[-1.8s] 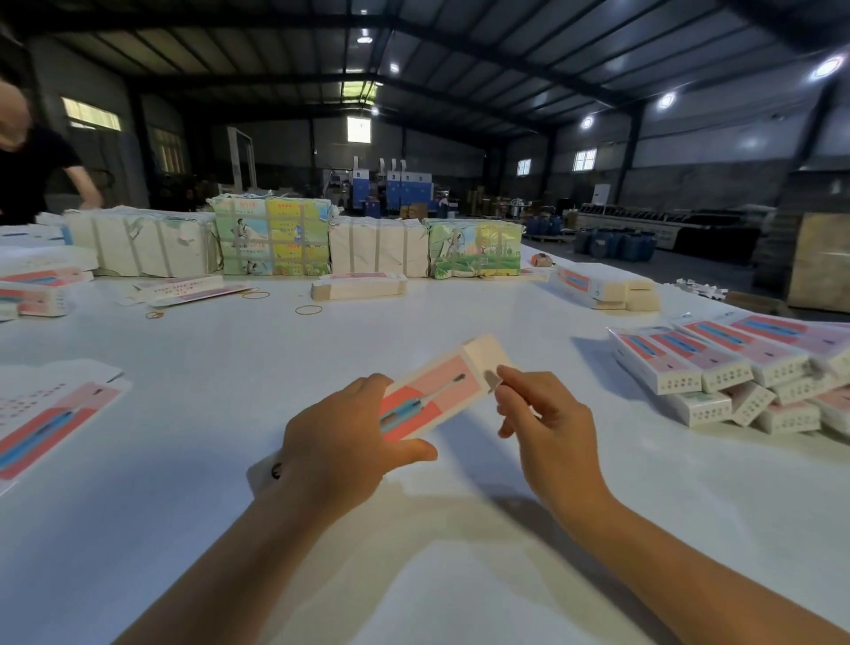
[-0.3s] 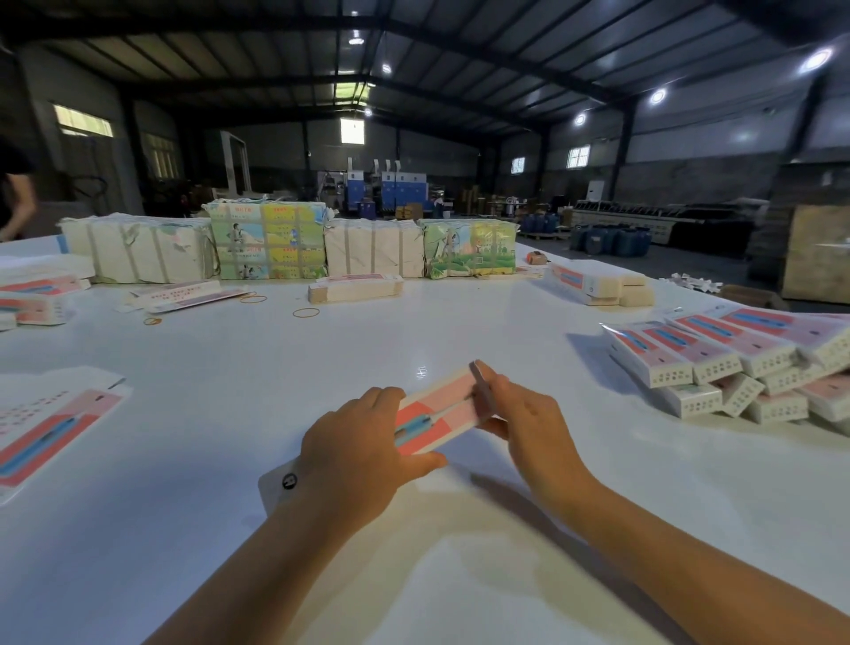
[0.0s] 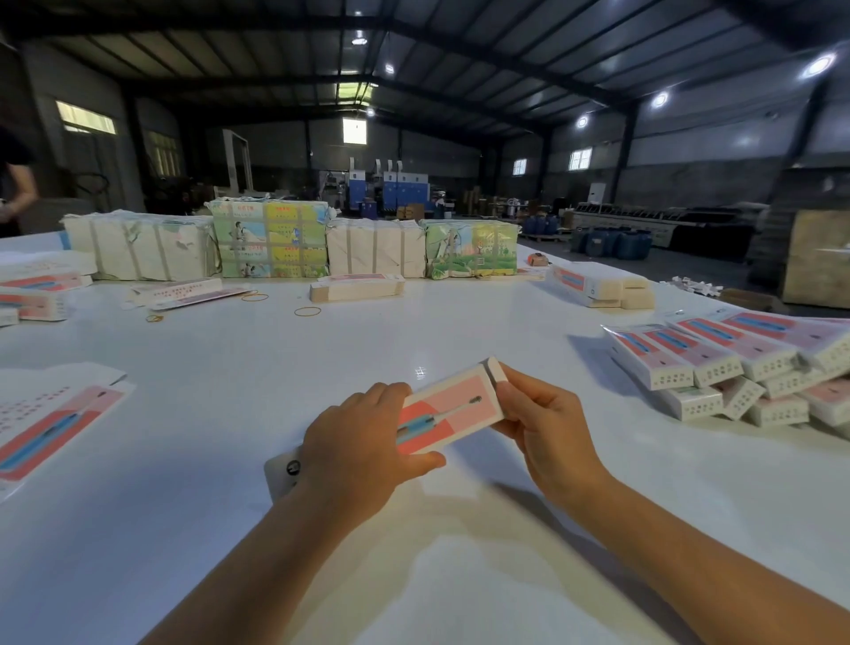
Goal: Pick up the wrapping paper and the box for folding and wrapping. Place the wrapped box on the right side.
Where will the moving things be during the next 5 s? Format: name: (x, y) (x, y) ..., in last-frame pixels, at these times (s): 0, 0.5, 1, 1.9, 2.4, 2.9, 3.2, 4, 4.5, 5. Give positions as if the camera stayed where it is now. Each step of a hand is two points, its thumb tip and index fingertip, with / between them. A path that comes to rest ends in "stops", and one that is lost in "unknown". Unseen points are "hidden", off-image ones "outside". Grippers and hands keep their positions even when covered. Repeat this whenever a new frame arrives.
pink and white toothbrush box: (396, 426) (397, 429) (394, 430) (394, 428) (535, 386) (796, 308) stops
pink and white toothbrush box: (42, 430) (42, 430) (42, 430) (42, 430) (42, 430) (42, 430) (42, 430) (6, 439) (26, 426) (415, 434)
left hand: (448, 443)/(410, 379) (450, 448)/(414, 383) (461, 441)/(412, 388) (436, 464)/(412, 381) unknown
right hand: (493, 377)/(472, 366) (505, 387)/(472, 380) (479, 396)/(464, 390) (462, 449)/(444, 386) unknown

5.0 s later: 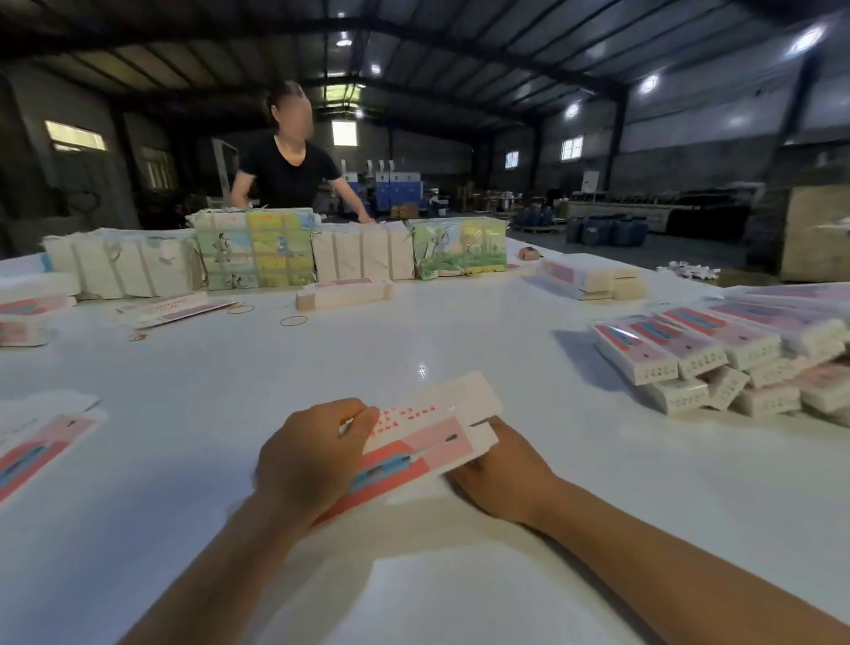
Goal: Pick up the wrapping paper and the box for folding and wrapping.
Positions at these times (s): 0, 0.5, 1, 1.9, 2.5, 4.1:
pink and white toothbrush box: (379, 455) (361, 454) (355, 461) (360, 457) (363, 447) (339, 461)
left hand: (364, 400)/(363, 434) (417, 470)/(390, 395) (420, 471)/(398, 410) (427, 465)/(388, 415) (433, 461)/(398, 415) (429, 458)/(390, 414)
right hand: (448, 450)/(429, 440) (454, 417)/(438, 430) (471, 441)/(456, 446) (460, 398)/(457, 361) (457, 384)/(505, 339) (451, 409)/(432, 369)

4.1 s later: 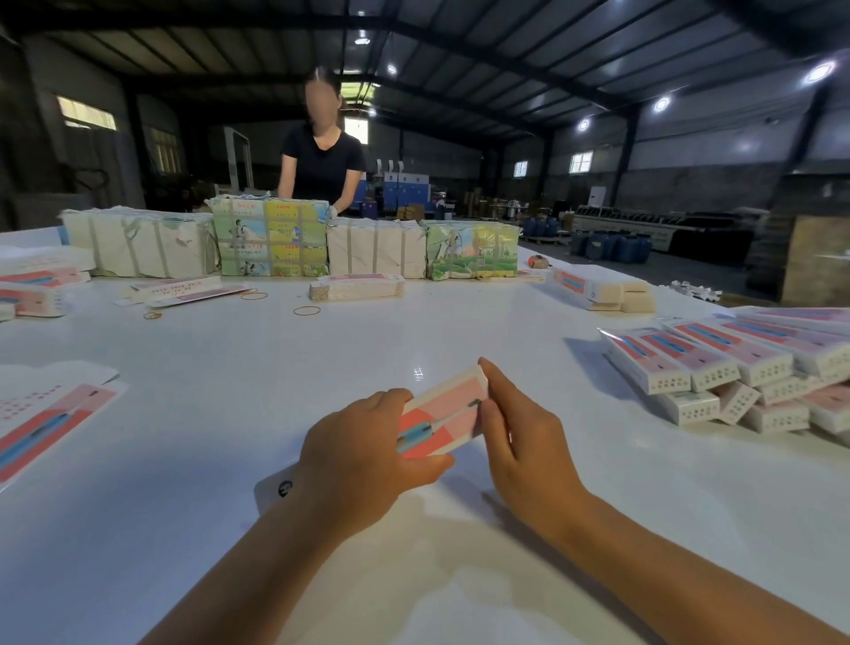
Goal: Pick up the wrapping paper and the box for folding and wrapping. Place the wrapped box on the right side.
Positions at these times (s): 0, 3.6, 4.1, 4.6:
pink and white toothbrush box: (388, 439) hidden (730, 324) (730, 324)
pink and white toothbrush box: (35, 428) hidden (415, 447) (387, 431)

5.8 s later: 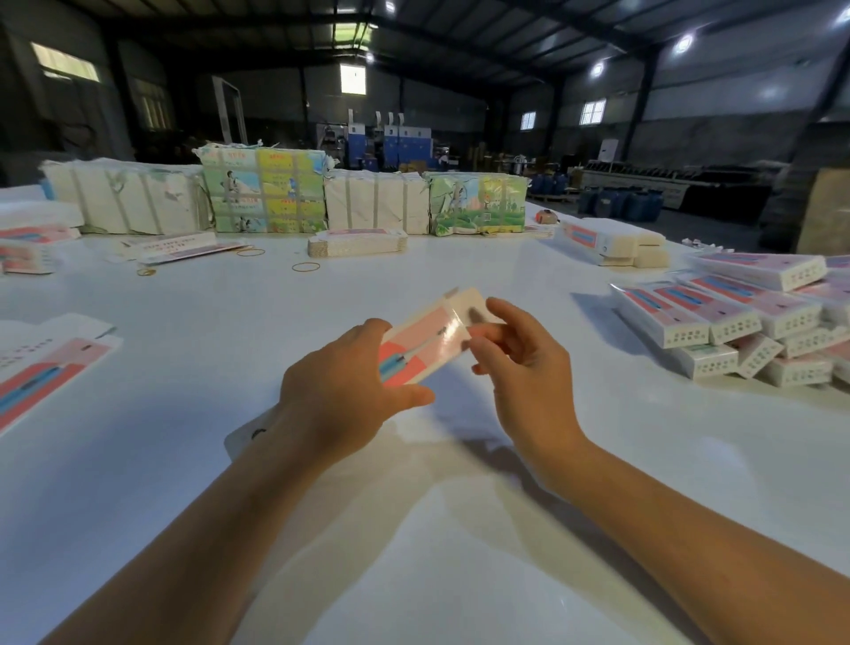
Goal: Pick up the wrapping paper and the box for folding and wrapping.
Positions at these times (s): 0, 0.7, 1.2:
pink and white toothbrush box: (372, 372) (385, 389) (376, 386)
left hand: (430, 381)/(391, 342) (454, 389)/(413, 347) (445, 380)/(407, 353)
right hand: (476, 334)/(482, 298) (472, 325)/(465, 314) (454, 338)/(445, 319)

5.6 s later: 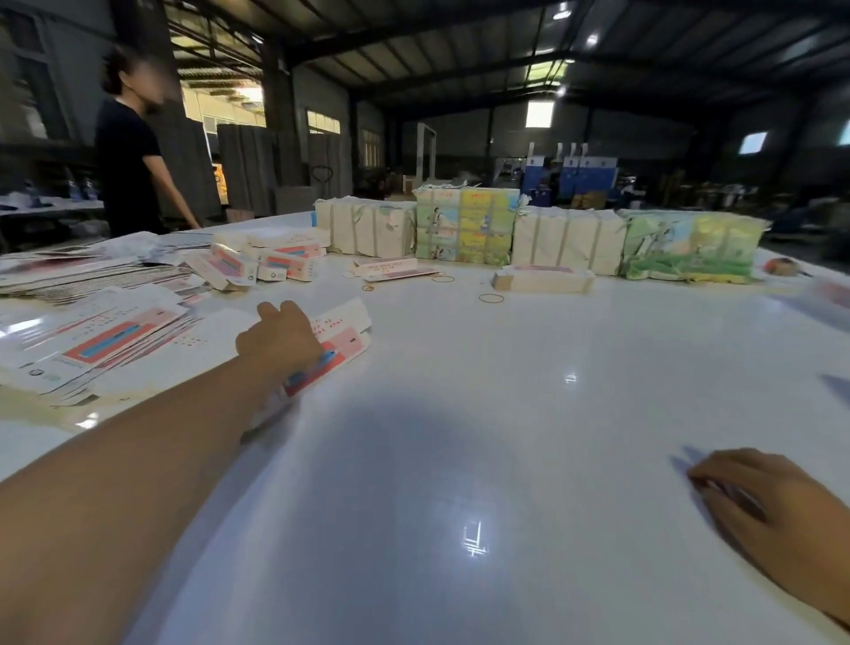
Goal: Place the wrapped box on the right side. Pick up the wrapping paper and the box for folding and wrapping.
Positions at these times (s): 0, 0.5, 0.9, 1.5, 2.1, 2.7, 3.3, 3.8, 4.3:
pink and white toothbrush box: hidden (636, 464) (621, 465) (607, 455) (598, 436) (607, 458) stops

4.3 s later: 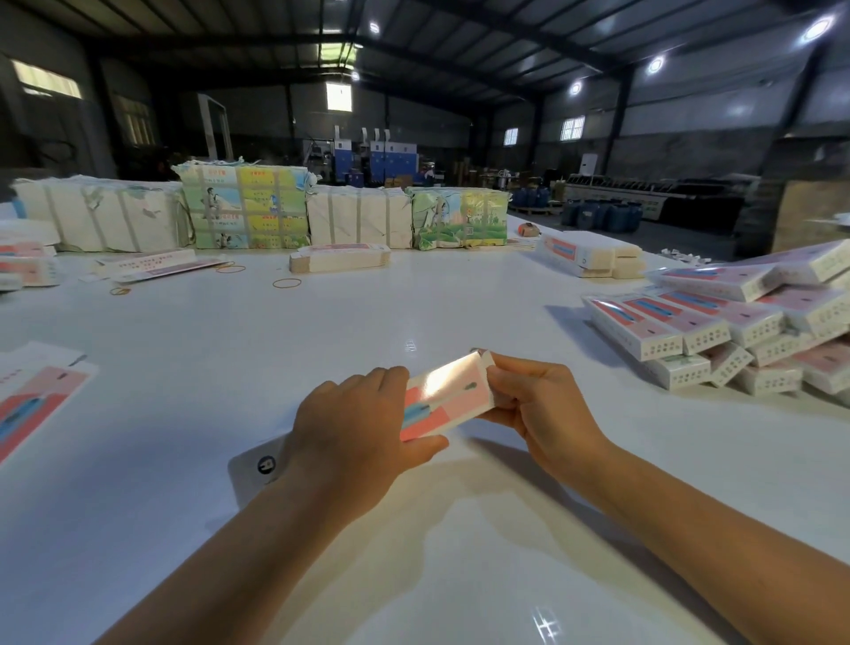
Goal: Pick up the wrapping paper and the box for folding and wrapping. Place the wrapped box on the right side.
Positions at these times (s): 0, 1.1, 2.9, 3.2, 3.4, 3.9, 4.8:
pink and white toothbrush box: (376, 420) (359, 404) hidden hidden hidden (748, 251) (748, 251)
pink and white toothbrush box: (27, 406) hidden hidden (124, 455) (135, 427) (378, 419) (382, 385)
left hand: (446, 449)/(402, 394) (428, 430)/(395, 366) unknown
right hand: (483, 371)/(459, 364) (443, 429)/(433, 362) unknown

